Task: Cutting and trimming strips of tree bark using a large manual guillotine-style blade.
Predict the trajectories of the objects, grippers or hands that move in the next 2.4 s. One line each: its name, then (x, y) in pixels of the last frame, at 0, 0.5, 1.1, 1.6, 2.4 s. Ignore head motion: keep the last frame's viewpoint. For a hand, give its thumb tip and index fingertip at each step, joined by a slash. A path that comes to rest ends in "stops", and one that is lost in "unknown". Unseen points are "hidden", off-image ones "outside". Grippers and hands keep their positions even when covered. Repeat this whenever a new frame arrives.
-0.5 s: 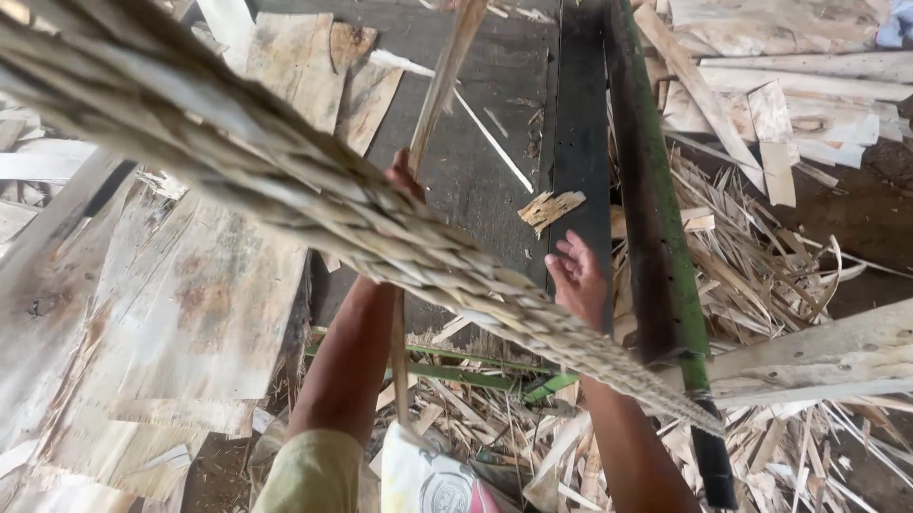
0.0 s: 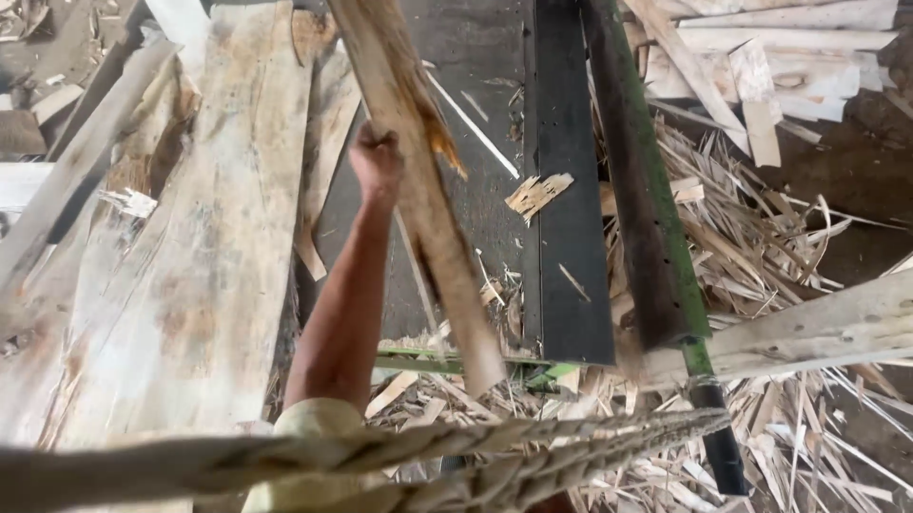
long pale bark strip with jagged end: (404, 235) (304, 324) (351, 393) (349, 373) hidden
long brown-stained bark strip: (411, 150) hidden hidden (112, 469) (230, 360)
left hand: (391, 137)/(390, 136) (263, 372)/(268, 369) outside/(288, 492) (246, 477)/(266, 461) unknown
right hand: (538, 430)/(542, 417) (535, 355)/(536, 349) (439, 306)/(447, 281) (418, 441)/(403, 445) (423, 311)/(442, 308)

